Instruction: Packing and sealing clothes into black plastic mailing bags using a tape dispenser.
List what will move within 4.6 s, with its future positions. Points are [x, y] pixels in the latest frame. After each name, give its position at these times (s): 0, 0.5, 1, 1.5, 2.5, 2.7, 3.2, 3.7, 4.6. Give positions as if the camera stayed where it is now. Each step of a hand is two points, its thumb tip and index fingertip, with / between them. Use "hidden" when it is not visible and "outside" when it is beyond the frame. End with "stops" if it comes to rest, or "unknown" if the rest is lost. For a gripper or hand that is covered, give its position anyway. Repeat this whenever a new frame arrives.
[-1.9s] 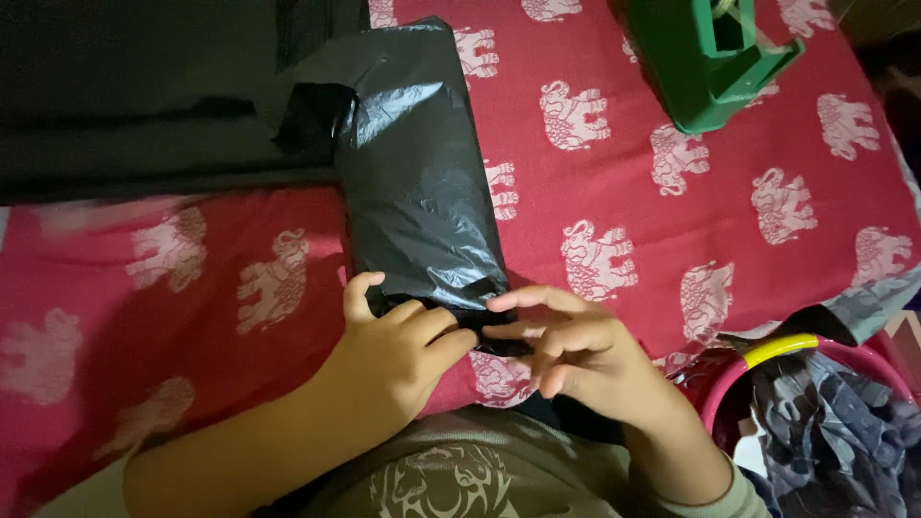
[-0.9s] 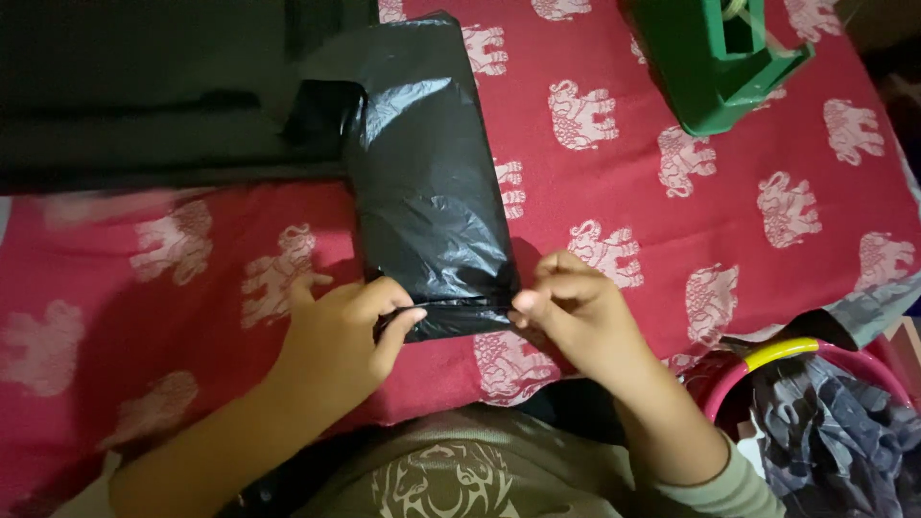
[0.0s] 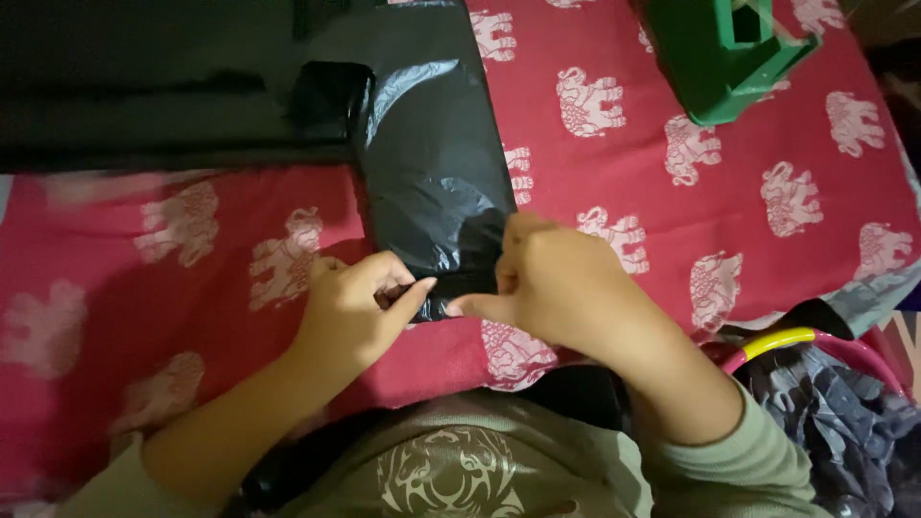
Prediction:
black plastic-wrapped parcel: [435, 158] [420, 158] [421, 157] [424, 155] [431, 159] [432, 158] [427, 156] [429, 162] [448, 203]
left hand: [428, 281]/[413, 296] [422, 271]/[409, 278] [423, 268]/[414, 280] [436, 273]/[409, 287] [433, 267]/[412, 283] [434, 266]/[411, 286] [430, 266]/[407, 286] [430, 268]/[408, 287] [316, 244]/[301, 212]
right hand: [464, 314]/[515, 309] [448, 280]/[495, 274] [453, 277]/[494, 272] [449, 277]/[494, 253] [481, 269]/[497, 266] [485, 266]/[503, 260] [490, 266]/[513, 264] [526, 272]/[541, 259] [453, 361]/[424, 328]

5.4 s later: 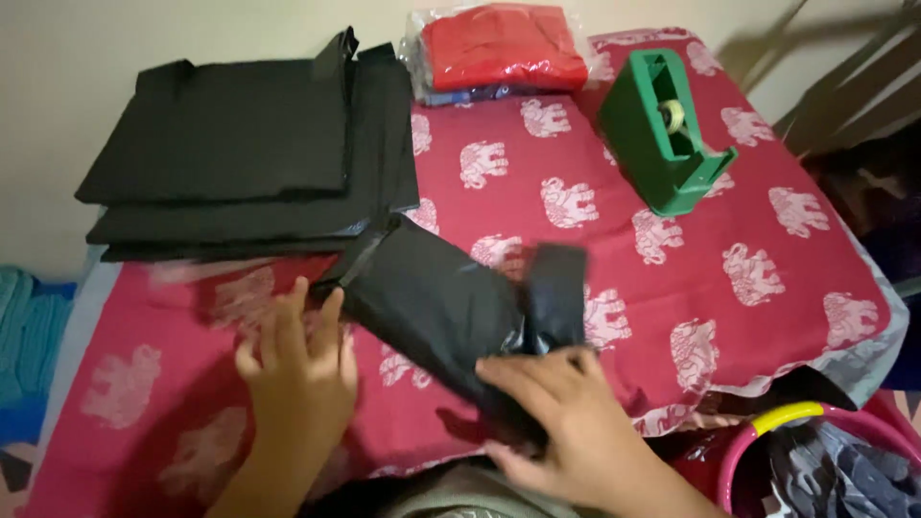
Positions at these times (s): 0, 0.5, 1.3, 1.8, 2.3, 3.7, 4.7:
black plastic-wrapped parcel: [443, 317] [450, 328] [458, 300] [455, 296] [465, 296] [458, 283] [474, 281]
left hand: [336, 338]/[337, 297] [448, 402]/[412, 326] [404, 414]/[402, 340] [415, 441]/[406, 365] [420, 417]/[413, 369] [454, 385]/[446, 406] [441, 392]/[425, 348]
right hand: [487, 447]/[478, 368] [502, 481]/[502, 380] [553, 426]/[533, 349] [578, 415]/[558, 400] [534, 488]/[541, 470] [450, 467]/[446, 433] [504, 411]/[536, 384]

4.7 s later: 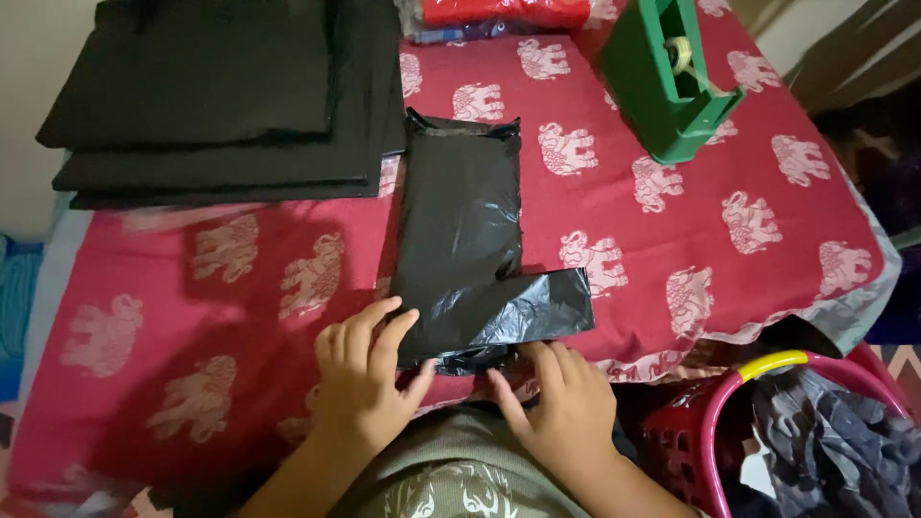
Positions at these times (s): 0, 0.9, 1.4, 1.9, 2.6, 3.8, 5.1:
black plastic-wrapped parcel: [460, 242] [455, 238] [465, 236] [464, 240] [465, 236] [456, 230] [452, 219]
left hand: [428, 357]/[409, 313] [477, 388]/[493, 360] [497, 356]/[501, 343] [490, 436]/[496, 412] [399, 345]/[418, 334] [460, 291]/[473, 246] [440, 376]/[459, 320]
right hand: [492, 374]/[525, 348] [513, 349]/[519, 344] [520, 357]/[525, 354] [543, 373]/[538, 357] [584, 310]/[587, 281] [477, 268]/[448, 218] [478, 362]/[447, 314]

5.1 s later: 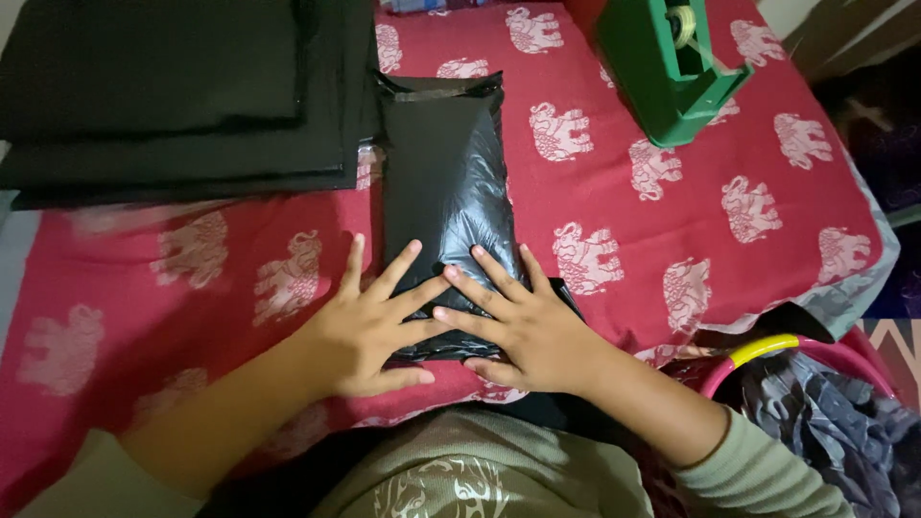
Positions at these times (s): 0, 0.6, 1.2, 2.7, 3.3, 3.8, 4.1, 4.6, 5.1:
left hand: [433, 379]/[452, 321] [416, 369]/[444, 329] [374, 370]/[399, 339] [501, 363]/[505, 310] [473, 321]/[484, 317] [458, 318]/[461, 339] [483, 374]/[489, 314] [487, 384]/[493, 336] [425, 331]/[384, 272]
right hand: [472, 364]/[440, 316] [476, 366]/[444, 336] [508, 376]/[484, 330] [606, 298]/[610, 261] [600, 290]/[607, 285] [614, 307]/[620, 280] [608, 323]/[607, 291] [570, 308]/[574, 268] [441, 308]/[428, 285]

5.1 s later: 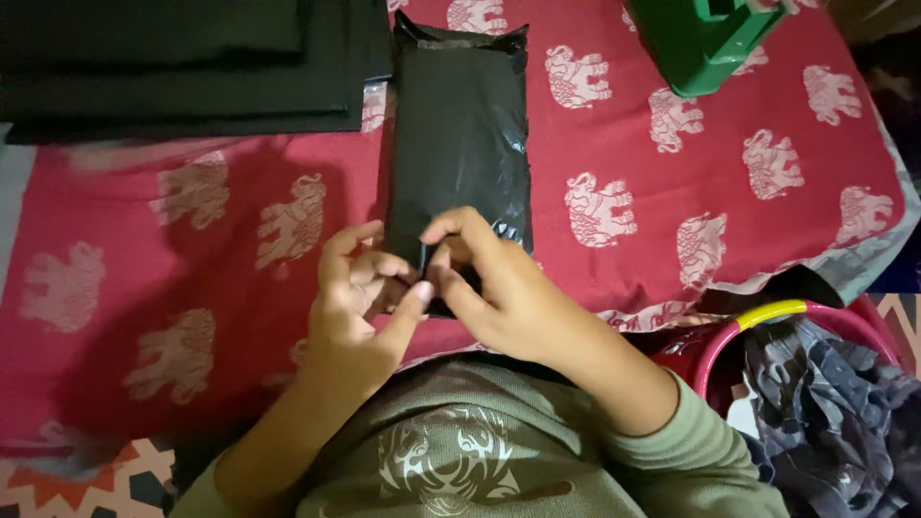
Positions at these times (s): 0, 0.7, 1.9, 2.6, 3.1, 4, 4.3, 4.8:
black plastic-wrapped parcel: [459, 170] [458, 174] [456, 176] [449, 181] [453, 205] stops
left hand: [424, 294]/[382, 231] [408, 278]/[385, 234] [367, 304]/[406, 288] [385, 309]/[398, 300] [393, 341]/[412, 332] [402, 333]/[431, 325] [403, 337]/[432, 323] [397, 346]/[419, 325]
right hand: [442, 270]/[429, 244] [476, 317]/[464, 287] [485, 325]/[473, 287] [448, 327]/[451, 289] [498, 343]/[484, 313] [515, 377]/[507, 330] [519, 370]/[494, 332] [528, 339]/[507, 318]

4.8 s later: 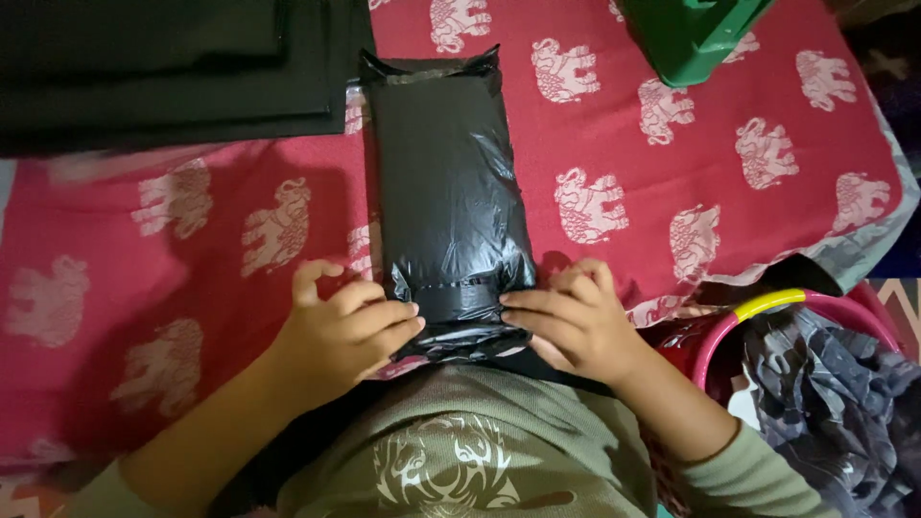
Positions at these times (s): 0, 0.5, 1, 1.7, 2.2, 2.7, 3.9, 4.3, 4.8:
black plastic-wrapped parcel: [448, 204] [451, 186] [454, 200] [458, 202] [456, 204] [417, 216] [425, 203] stops
left hand: [397, 344]/[418, 323] [414, 318]/[408, 312] [435, 335]/[436, 321] [439, 317]/[426, 320] [441, 322]/[415, 304] [401, 355]/[389, 343] [405, 321]/[366, 314] [371, 307]/[340, 317] [463, 350]/[466, 321]
right hand: [527, 334]/[506, 314] [525, 294]/[519, 299] [515, 329]/[518, 301] [525, 307]/[519, 307] [509, 296]/[519, 296] [481, 309]/[488, 307] [496, 296]/[501, 300] [492, 295]/[501, 303] [484, 296]/[491, 297]

